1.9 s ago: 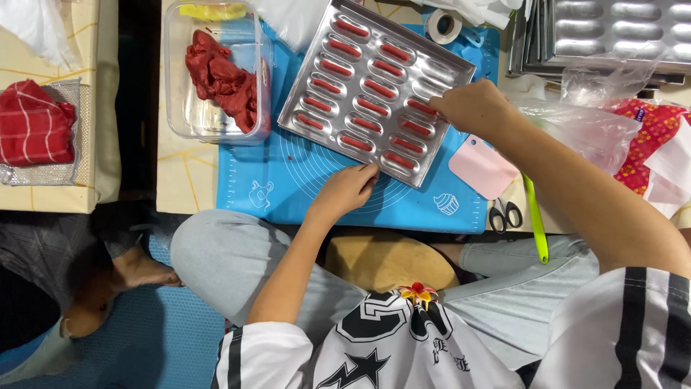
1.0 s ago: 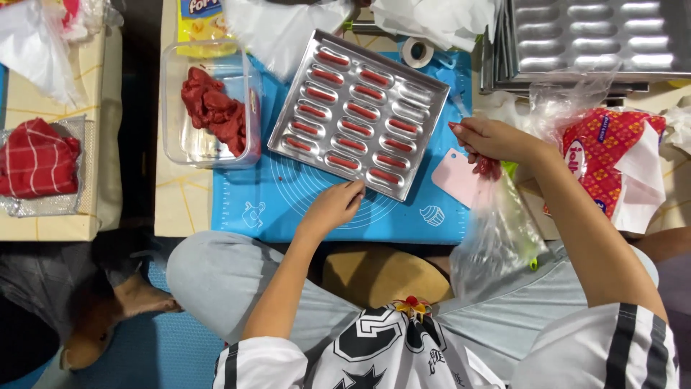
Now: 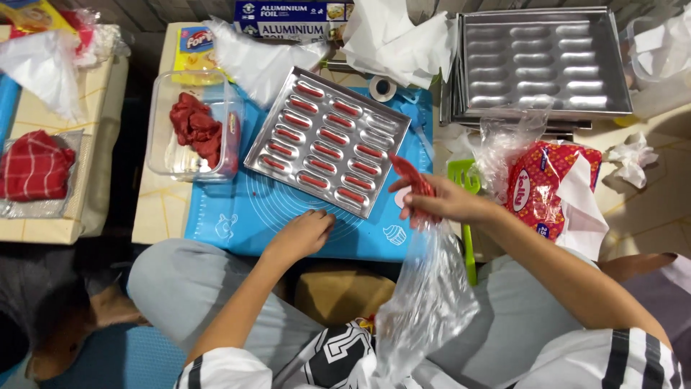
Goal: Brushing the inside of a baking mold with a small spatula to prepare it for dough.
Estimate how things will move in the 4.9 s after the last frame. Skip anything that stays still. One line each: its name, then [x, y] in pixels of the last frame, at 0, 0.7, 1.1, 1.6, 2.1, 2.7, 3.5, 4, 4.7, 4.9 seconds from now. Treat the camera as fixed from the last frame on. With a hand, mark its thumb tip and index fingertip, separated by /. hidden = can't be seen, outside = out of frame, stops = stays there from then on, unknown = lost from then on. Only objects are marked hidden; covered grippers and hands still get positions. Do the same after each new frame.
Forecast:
metal baking mold tray with red dough strips: [327, 142] [322, 164] [327, 161] [326, 168] [324, 162] [326, 186] [329, 191] [329, 190] stops
clear piping bag with red dough: [429, 259] [437, 206] [435, 210] [426, 210] [417, 215] [420, 230] [419, 230] [414, 230] [429, 227] [434, 222]
left hand: [326, 230]/[332, 224] [350, 234]/[353, 228] [323, 228]/[329, 227] [315, 228]/[331, 219] [320, 232]/[331, 222] [318, 270]/[332, 253] [319, 281]/[336, 257] [321, 277]/[337, 256] [329, 270]/[345, 243] [328, 270]/[346, 243]
right hand: [406, 198]/[394, 185] [423, 133]/[423, 158] [417, 141]/[427, 165] [422, 146]/[419, 166] [417, 156]/[420, 179] [406, 173]/[417, 195] [423, 175]/[415, 183] [422, 170]/[419, 179] [378, 177]/[396, 167] [369, 177]/[387, 166]

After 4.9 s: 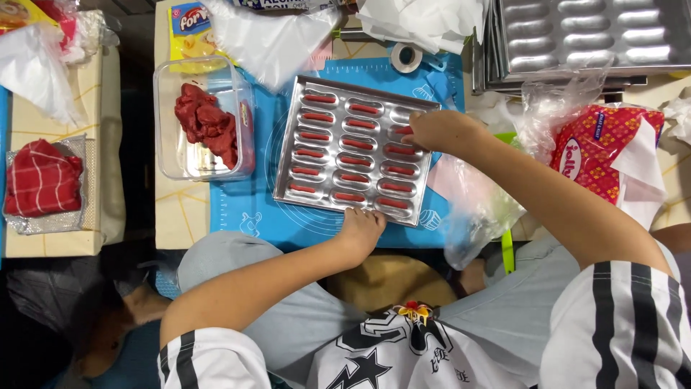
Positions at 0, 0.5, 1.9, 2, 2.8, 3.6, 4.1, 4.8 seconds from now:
clear piping bag with red dough: [475, 192] [481, 194] [492, 191] [492, 192] [510, 191] [530, 149] [530, 134] [493, 175]
right hand: [404, 140]/[424, 128] [403, 138]/[419, 127] [415, 134]/[426, 130] [415, 134]/[427, 131] [427, 133]/[432, 136] [427, 130]/[425, 139] [442, 133]/[446, 138] [431, 111]/[437, 99]

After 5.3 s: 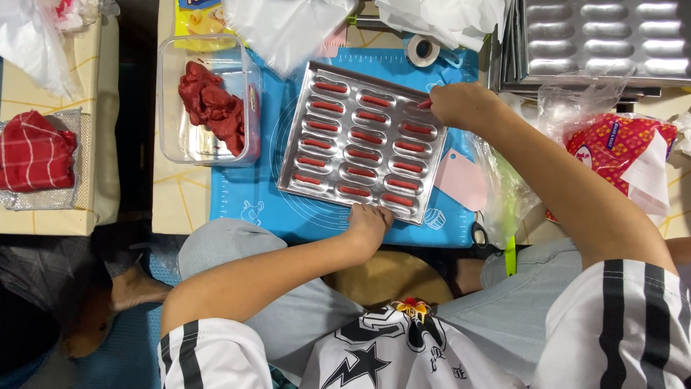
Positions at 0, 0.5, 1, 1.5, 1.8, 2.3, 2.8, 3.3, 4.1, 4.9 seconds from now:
clear piping bag with red dough: [499, 173] [502, 176] [505, 178] [507, 179] [511, 182] [516, 180] [536, 138] [540, 133] [545, 131] [554, 124]
right hand: [442, 100]/[443, 102] [423, 112]/[432, 99] [424, 113]/[433, 99] [424, 111]/[435, 102] [426, 111]/[436, 106] [429, 111]/[445, 117] [434, 113]/[448, 119] [437, 114]/[450, 118] [440, 114]/[452, 118] [444, 117]/[465, 124]

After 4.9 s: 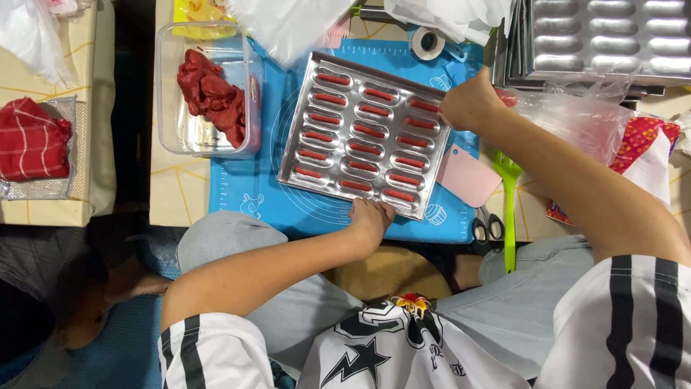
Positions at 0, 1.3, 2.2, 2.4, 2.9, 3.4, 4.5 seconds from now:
metal baking mold tray with red dough strips: [366, 134] [386, 135] [388, 151] [380, 145] [380, 145] [358, 76] [358, 89]
clear piping bag with red dough: [561, 121] [516, 165] [483, 179] stops
left hand: [356, 233]/[376, 201] [361, 219]/[380, 199] [378, 220]/[371, 200] [365, 210]/[337, 192] [374, 201]/[365, 187] [314, 173]/[320, 148] [285, 142]/[302, 123]
right hand: [448, 112]/[469, 119] [500, 105]/[503, 89] [565, 212]/[567, 193] [543, 226]/[544, 206] [530, 224]/[529, 208] [531, 213]/[530, 196] [511, 73]/[501, 69]

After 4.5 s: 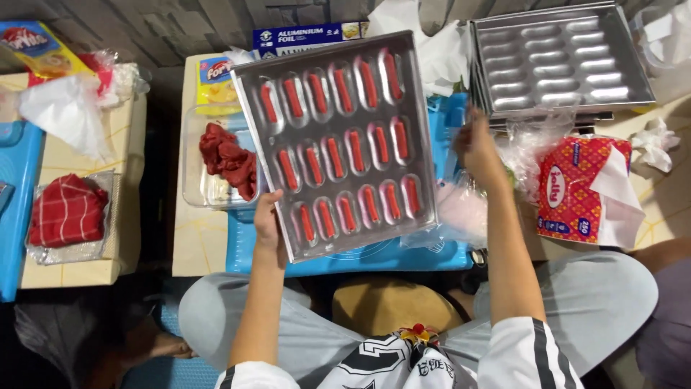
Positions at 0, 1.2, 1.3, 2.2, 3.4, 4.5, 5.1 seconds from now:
metal baking mold tray with red dough strips: [335, 146] [336, 152] [354, 156] [418, 201] [418, 202] [415, 203] [417, 192]
small blue silicone brush with clear handle: [455, 135] [449, 154] [469, 143] [446, 178] [432, 152] [430, 155] [417, 205]
left hand: [275, 195]/[290, 178] [278, 192]/[290, 178] [290, 196]/[303, 182] [353, 225]/[361, 198] [351, 222]/[360, 197] [352, 223]/[361, 197] [349, 225]/[356, 191]
right hand: [467, 120]/[460, 118] [446, 174]/[434, 175] [486, 143]/[465, 149] [451, 195]/[456, 184] [427, 156]/[443, 128] [428, 155]/[425, 154] [413, 218]/[427, 214]

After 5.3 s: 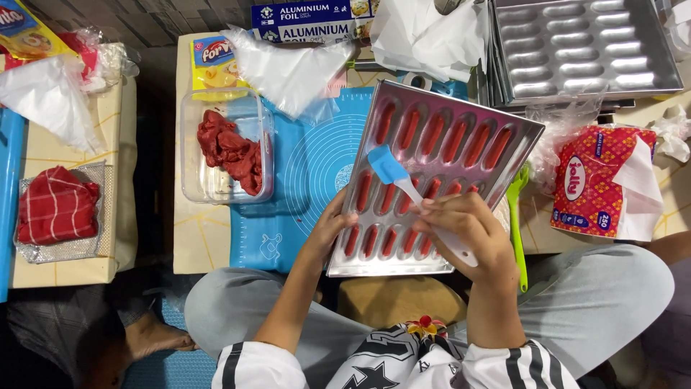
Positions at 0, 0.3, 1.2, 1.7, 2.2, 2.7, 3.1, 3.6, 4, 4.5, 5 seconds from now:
metal baking mold tray with red dough strips: [430, 182] [429, 182] [427, 182] [428, 182] [425, 181] [423, 178] [421, 171] [441, 179] [424, 186] [389, 178] [408, 198]
small blue silicone brush with clear handle: [418, 200] [417, 197] [411, 196] [404, 195] [415, 190] [432, 205] [489, 204] [542, 187] [529, 184] [516, 188] [403, 216]
left hand: [357, 221]/[363, 182] [357, 221]/[362, 183] [358, 221]/[364, 183] [356, 220]/[363, 183] [357, 220]/[363, 182] [348, 210]/[356, 178] [328, 198]/[344, 200] [373, 247]/[377, 192] [350, 208]/[366, 201] [319, 169]/[334, 172] [343, 190]/[364, 195]
right hand: [421, 221]/[425, 214] [418, 217]/[420, 209] [421, 215]/[410, 211] [414, 218]/[404, 214] [421, 209]/[415, 205] [435, 229]/[433, 217] [485, 246]/[492, 239] [521, 204]/[530, 203] [501, 213]/[513, 212] [510, 232]/[508, 225] [408, 245]/[396, 239]

